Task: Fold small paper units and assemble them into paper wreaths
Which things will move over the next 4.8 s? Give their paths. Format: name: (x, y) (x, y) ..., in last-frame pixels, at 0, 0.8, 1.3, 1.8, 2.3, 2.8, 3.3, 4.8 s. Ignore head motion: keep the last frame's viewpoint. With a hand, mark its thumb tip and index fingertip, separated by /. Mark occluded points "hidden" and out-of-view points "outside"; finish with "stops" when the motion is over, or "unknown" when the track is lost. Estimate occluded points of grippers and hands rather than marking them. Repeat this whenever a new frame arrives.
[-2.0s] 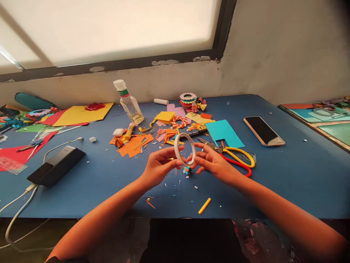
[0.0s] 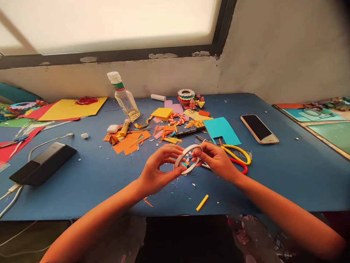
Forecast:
white tape roll: (188, 159) (159, 170) (161, 171) (156, 172) (157, 171) (159, 175) (159, 173) (165, 177)
red and yellow scissors: (230, 153) (223, 149) (222, 148) (218, 152) (201, 166) (198, 167) (196, 167) (200, 167)
left hand: (184, 169)/(182, 155) (162, 175)/(160, 160) (166, 180)/(161, 163) (165, 182)/(159, 161) (164, 184)/(158, 163) (166, 188)/(161, 168) (167, 189)/(160, 171) (167, 195)/(165, 174)
right hand: (195, 152)/(194, 155) (232, 150)/(237, 150) (227, 156)/(234, 156) (219, 162)/(222, 154) (202, 178)/(207, 164) (197, 180)/(203, 162) (196, 179)/(207, 163) (201, 179)/(211, 165)

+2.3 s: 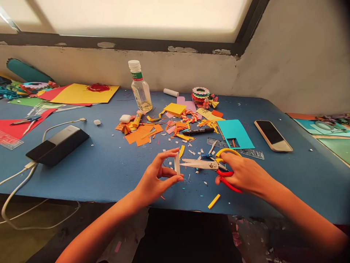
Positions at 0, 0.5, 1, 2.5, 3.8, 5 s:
white tape roll: (177, 165) (179, 169) (179, 167) (183, 172) (180, 155) (171, 139)
red and yellow scissors: (216, 166) (214, 167) (213, 166) (218, 166) (225, 168) (265, 156)
left hand: (182, 179)/(176, 158) (183, 183)/(180, 163) (184, 184)/(179, 165) (184, 190)/(183, 169) (181, 172)/(170, 148) (199, 147)/(191, 132)
right hand: (214, 177)/(220, 164) (211, 179)/(217, 162) (210, 178)/(221, 164) (216, 179)/(225, 166) (220, 177)/(236, 175) (264, 160)/(270, 154)

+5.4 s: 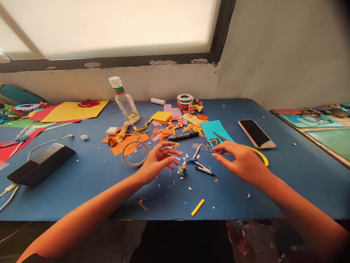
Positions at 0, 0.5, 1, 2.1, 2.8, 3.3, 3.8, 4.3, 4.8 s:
teal and orange folded paper piece: (182, 170) (182, 170) (181, 170) (185, 176) (181, 164) (180, 165) (179, 167) (176, 162) (176, 161)
left hand: (177, 157)/(175, 146) (180, 169)/(182, 155) (184, 174)/(184, 156) (185, 173)/(186, 164) (178, 164)/(175, 152) (178, 167)/(174, 153) (179, 171)/(178, 157) (177, 167)/(176, 154) (176, 165)/(175, 155)
right hand: (215, 154)/(215, 153) (189, 164)/(187, 164) (188, 163)/(187, 157) (189, 173)/(185, 163) (186, 167)/(183, 168) (187, 169)/(182, 167) (186, 172)/(181, 167) (183, 178)/(179, 161) (179, 186)/(179, 159)

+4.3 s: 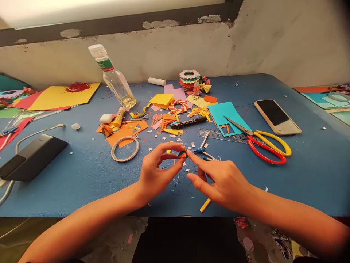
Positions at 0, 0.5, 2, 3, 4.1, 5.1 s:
teal and orange folded paper piece: (182, 154) (181, 152) (189, 163) (190, 165) (191, 164) (184, 161)
blue and silver drawing compass: (202, 151) (202, 151) (202, 151) (202, 151) (202, 151) (218, 127)
left hand: (183, 160)/(182, 146) (182, 158)/(181, 146) (189, 169)/(190, 156) (188, 173)/(194, 160) (189, 164)/(187, 149) (184, 157)/(183, 144)
right hand: (191, 175)/(185, 153) (187, 187)/(185, 151) (195, 164)/(191, 159) (197, 164)/(194, 168) (203, 153)/(199, 151) (213, 132)/(212, 135)

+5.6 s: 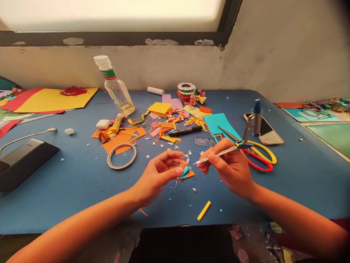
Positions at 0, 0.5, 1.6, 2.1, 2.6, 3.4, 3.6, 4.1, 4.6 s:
teal and orange folded paper piece: (185, 172) (185, 172) (187, 173) (188, 173) (188, 173) (186, 171) (187, 174) (190, 181) (190, 181)
blue and silver drawing compass: (243, 141) (236, 152) (234, 150) (238, 143) (240, 151) (242, 160) (248, 164) (265, 173) (260, 178)
left hand: (185, 169)/(184, 156) (185, 169)/(185, 157) (185, 170)/(184, 159) (185, 170)/(185, 160) (185, 171)/(185, 159) (185, 166)/(184, 156) (186, 171)/(185, 159) (185, 180)/(184, 166) (186, 180)/(185, 167)
right hand: (209, 155)/(213, 160) (203, 165)/(204, 166) (204, 164)/(205, 167) (205, 160)/(211, 164) (204, 164)/(208, 165) (205, 160)/(204, 161) (208, 164)/(208, 165) (219, 169)/(223, 171) (215, 176)/(222, 180)

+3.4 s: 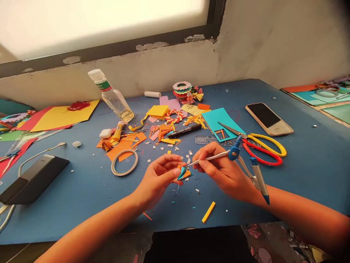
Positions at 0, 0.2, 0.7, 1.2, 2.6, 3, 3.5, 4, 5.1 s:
teal and orange folded paper piece: (183, 174) (184, 177) (186, 184) (186, 184) (186, 184) (186, 183) (184, 179) (185, 184) (187, 189)
blue and silver drawing compass: (240, 158) (245, 162) (260, 171) (255, 178) (257, 192) (255, 209) (238, 230) (265, 210) hidden
left hand: (182, 169)/(181, 159) (183, 173)/(181, 162) (181, 183)/(179, 169) (182, 184)/(180, 170) (183, 184)/(180, 170) (183, 182)/(180, 169) (182, 173)/(183, 163) (181, 182)/(179, 167) (183, 188)/(180, 173)
right hand: (201, 160)/(200, 162) (204, 165)/(203, 166) (214, 169)/(217, 172) (210, 178)/(216, 182) (207, 184)/(211, 190) (211, 192)/(206, 196) (205, 195)/(204, 201) (219, 190)/(216, 199) unknown

